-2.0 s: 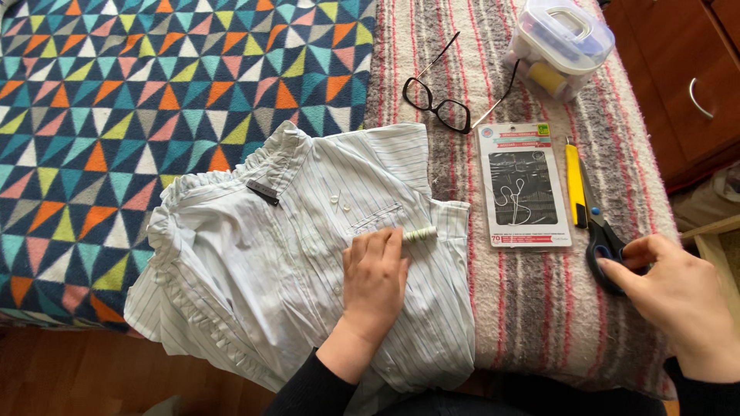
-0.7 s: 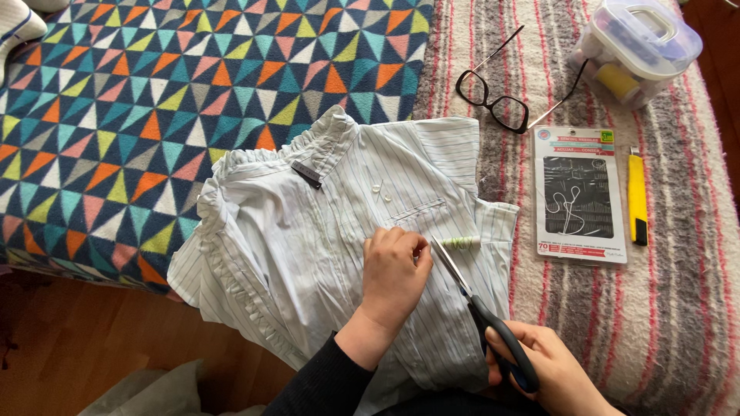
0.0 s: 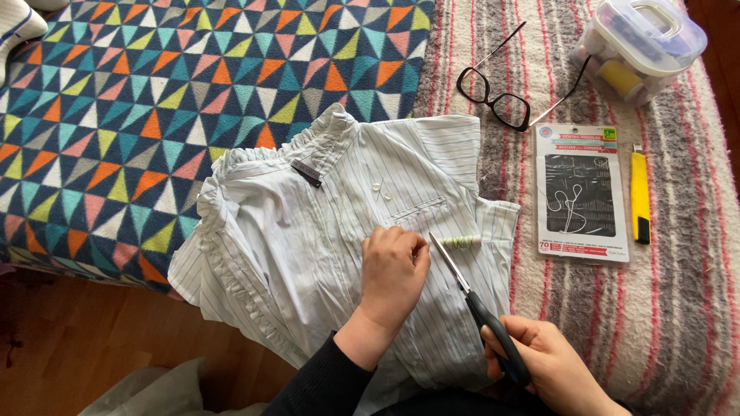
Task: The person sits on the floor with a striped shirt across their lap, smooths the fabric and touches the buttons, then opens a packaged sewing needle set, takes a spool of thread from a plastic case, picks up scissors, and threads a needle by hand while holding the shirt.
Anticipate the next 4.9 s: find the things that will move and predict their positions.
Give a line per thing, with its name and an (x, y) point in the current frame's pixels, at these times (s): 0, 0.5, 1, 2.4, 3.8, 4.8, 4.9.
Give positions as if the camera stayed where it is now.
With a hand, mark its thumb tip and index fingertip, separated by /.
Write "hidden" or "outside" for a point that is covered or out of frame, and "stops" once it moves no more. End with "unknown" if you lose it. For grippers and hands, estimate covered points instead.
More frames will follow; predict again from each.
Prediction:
black and blue scissors: (478, 307) (545, 205) (533, 208) stops
pale green thread spool: (461, 242) (461, 242) (449, 243) (500, 170) stops
length of pale green thread: (425, 243) (427, 244) (427, 245) (413, 199) (415, 167) stops
left hand: (427, 248)/(423, 250) (433, 249)/(428, 250) (431, 247)/(427, 248) (410, 242)/(409, 241) (406, 173)/(410, 172) (414, 174)/(418, 170) (414, 176)/(418, 172)
right hand: (493, 330)/(490, 354) (552, 220)/(573, 219) (455, 253)/(450, 226) (418, 141)/(424, 145) (439, 169)/(433, 168) (439, 180)/(439, 172) (439, 180)/(439, 172)

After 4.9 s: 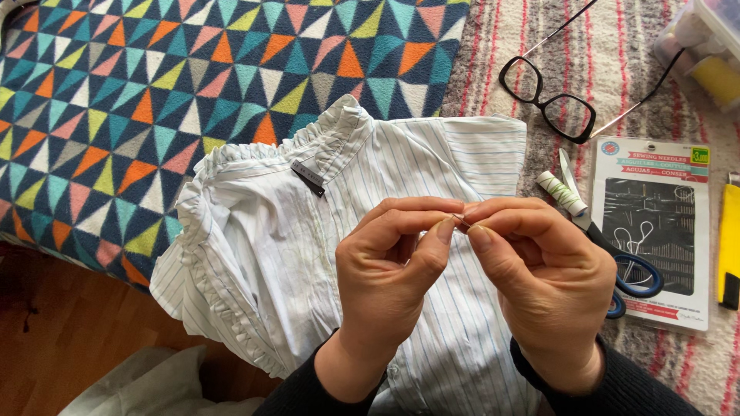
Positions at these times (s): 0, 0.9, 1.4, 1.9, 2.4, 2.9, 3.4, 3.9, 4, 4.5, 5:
sewing needle: (461, 220) (462, 224) (461, 225) (441, 236) (451, 205) (466, 190) (481, 192) (456, 240) (457, 237) hidden hidden
length of pale green thread: (454, 217) (456, 218) (456, 221) (438, 236) (436, 206) (442, 204) (422, 211) (357, 247) (347, 246) (296, 244) (329, 249)
left hand: (445, 228)/(451, 224) (448, 227)/(455, 223) (449, 225)/(455, 217) (432, 235)/(435, 231) (404, 204)/(414, 200) (406, 211)/(422, 213) (352, 223)/(364, 221) (240, 254)/(250, 250) (223, 257)/(233, 256) (61, 268)/(77, 266) (114, 303)/(133, 303)
right hand: (483, 234)/(483, 222) (483, 235)/(486, 224) (480, 235)/(480, 224) (453, 242)/(453, 238) (467, 210)/(465, 203) (482, 191)/(479, 186) (491, 197)/(493, 194) (456, 240)/(465, 239) (458, 238)/(466, 237) (463, 232)/(473, 233) (469, 228)/(479, 233)

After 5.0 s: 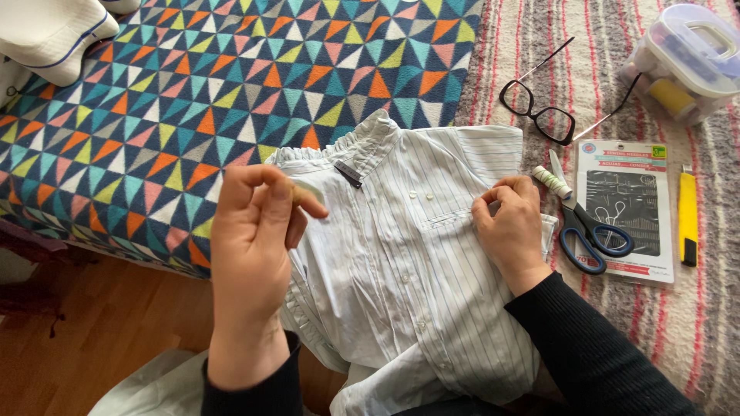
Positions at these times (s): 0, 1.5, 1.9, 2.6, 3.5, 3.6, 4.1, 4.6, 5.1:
length of pale green thread: (382, 194) (461, 175) (430, 175) (381, 183) (448, 179) (449, 178) (452, 179) stops
left hand: (280, 183)/(288, 186) (444, 160)/(449, 167) (384, 160)/(386, 166) (359, 172)/(366, 172) (410, 177)/(421, 175) stops
right hand: (477, 201)/(484, 205) (491, 185)/(478, 183) (484, 186)/(476, 186) (494, 174)/(505, 145) (478, 177)/(466, 180) (481, 178)/(469, 181) (484, 180)/(476, 185) (491, 180)/(483, 184) (493, 180)/(489, 185)

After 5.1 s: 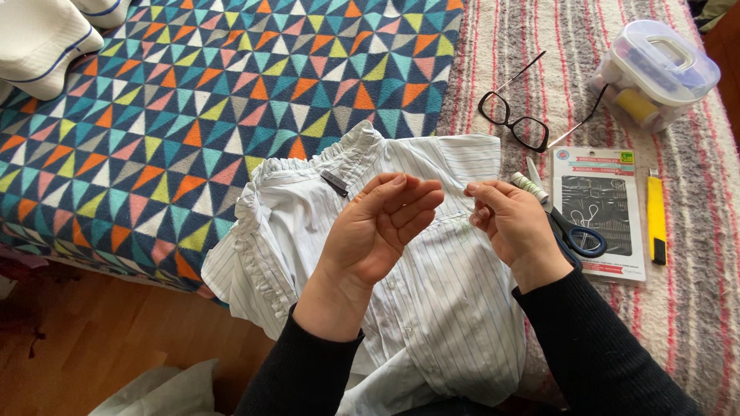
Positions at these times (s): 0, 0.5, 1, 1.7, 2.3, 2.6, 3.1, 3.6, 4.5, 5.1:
length of pale green thread: (442, 185) (443, 185) (431, 195) (437, 196) (439, 194) (453, 214) (433, 209) (420, 212) (434, 209) (424, 209)
left hand: (393, 181)/(405, 180) (392, 181)/(404, 180) (396, 185)/(409, 183) (406, 191)/(419, 193) (402, 189)/(420, 188) (420, 221)/(433, 213) (417, 205)/(427, 199) (406, 207)/(408, 200) (426, 219)/(421, 212) (420, 216)/(419, 207)
right hand: (477, 184)/(473, 189) (477, 185)/(474, 192) (485, 176)/(481, 146) (463, 201)/(452, 195) (468, 192)/(459, 191) (469, 188)/(462, 184) (444, 213)/(443, 209) (429, 221)/(433, 199) (446, 204)/(440, 203) (439, 208)/(428, 205)

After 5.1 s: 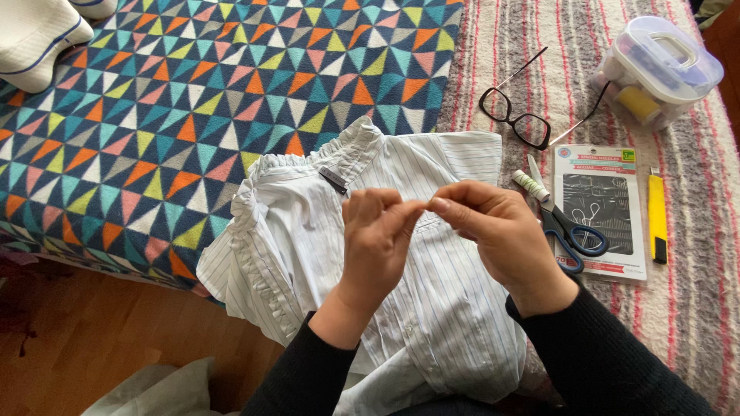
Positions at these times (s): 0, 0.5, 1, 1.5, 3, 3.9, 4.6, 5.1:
length of pale green thread: (427, 207) (429, 209) (429, 209) (429, 213) (428, 201) (420, 209) (396, 193) (310, 193)
left hand: (423, 214)/(422, 205) (425, 212)/(417, 213) (426, 213)/(407, 219) (429, 218)/(399, 220) (405, 217)/(406, 222) (405, 209)/(403, 207) (342, 182)/(358, 203) (146, 188)/(165, 201)
right hand: (442, 206)/(431, 202) (446, 203)/(437, 203) (444, 200)/(434, 202) (443, 198)/(431, 202) (459, 179)/(452, 179) (449, 198)/(438, 199) (451, 200)/(443, 201) (466, 194)/(460, 196)

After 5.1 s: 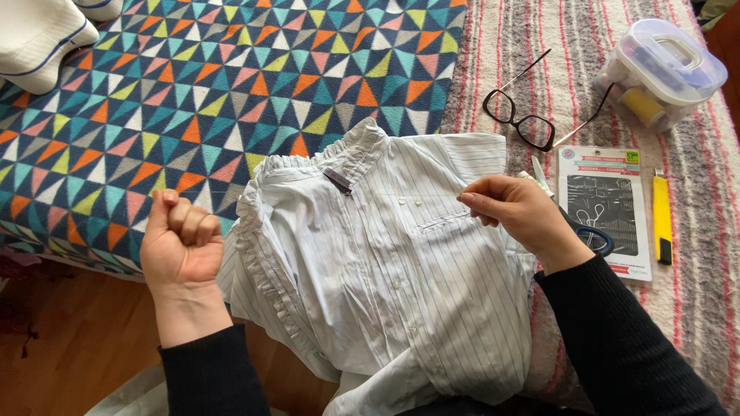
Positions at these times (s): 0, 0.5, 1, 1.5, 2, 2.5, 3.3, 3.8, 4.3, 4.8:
length of pale green thread: (312, 196) (303, 203) (293, 203) (285, 206) (426, 214) (370, 222) (365, 223) (363, 225) (448, 207) (466, 205)
left hand: (149, 191)/(168, 204) (115, 207)/(133, 219) (84, 211)/(101, 226) (79, 219)/(95, 239) (374, 223)/(350, 172) (458, 207)/(460, 197) (449, 204)/(453, 206) (456, 222)/(454, 218) (418, 197)/(422, 199) (437, 230)/(440, 230)
right hand: (467, 197)/(461, 199) (493, 182)/(492, 181) (503, 176)/(506, 182) (498, 181)/(502, 181) (479, 197)/(481, 190) (474, 209)/(477, 198) (488, 207)/(486, 196) (493, 209)/(491, 197) (489, 215)/(489, 205) (525, 173)/(520, 178)

